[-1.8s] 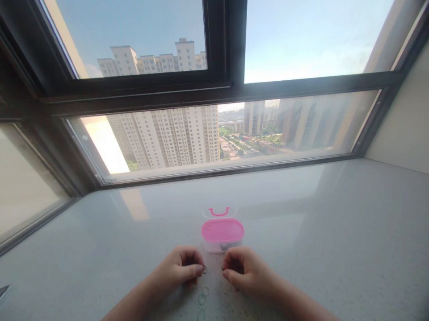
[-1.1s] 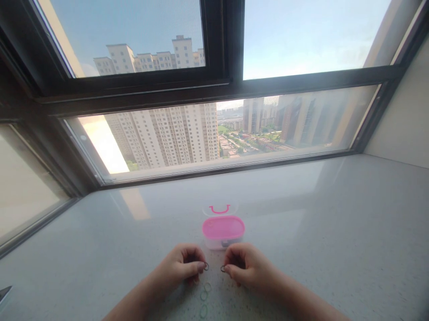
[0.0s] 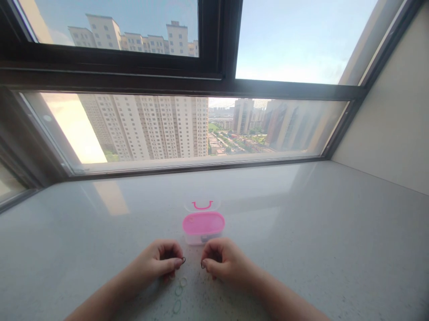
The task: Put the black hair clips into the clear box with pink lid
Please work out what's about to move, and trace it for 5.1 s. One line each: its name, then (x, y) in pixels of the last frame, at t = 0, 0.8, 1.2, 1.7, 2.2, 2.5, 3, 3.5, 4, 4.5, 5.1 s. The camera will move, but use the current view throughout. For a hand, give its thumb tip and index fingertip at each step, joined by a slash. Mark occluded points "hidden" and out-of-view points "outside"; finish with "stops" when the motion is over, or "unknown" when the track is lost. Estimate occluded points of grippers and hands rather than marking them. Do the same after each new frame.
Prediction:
small black hair tie: (183, 260) (183, 262) (182, 262) (182, 262) (181, 263) (181, 262) (182, 262) (182, 263) (184, 262) (185, 254) (192, 267)
small black hair tie: (202, 264) (201, 265) (202, 265) (201, 265) (202, 265) (202, 266) (201, 265) (200, 263) (200, 264) (199, 267) (194, 273)
left hand: (186, 263)/(181, 264) (186, 262)/(182, 265) (185, 263)/(182, 265) (183, 264)/(182, 265) (183, 264)/(182, 265) (184, 264)/(182, 265) (185, 264)/(182, 265) (186, 263)/(182, 266) (187, 263)/(181, 265) (187, 257)/(181, 262) (187, 272)/(192, 279)
right hand: (205, 266)/(204, 266) (205, 266)/(203, 267) (205, 266)/(204, 266) (205, 267)/(204, 267) (206, 268)/(205, 267) (205, 268)/(204, 268) (205, 267)/(204, 267) (204, 267)/(204, 267) (205, 267)/(205, 267) (203, 267)/(201, 268) (199, 279)/(198, 279)

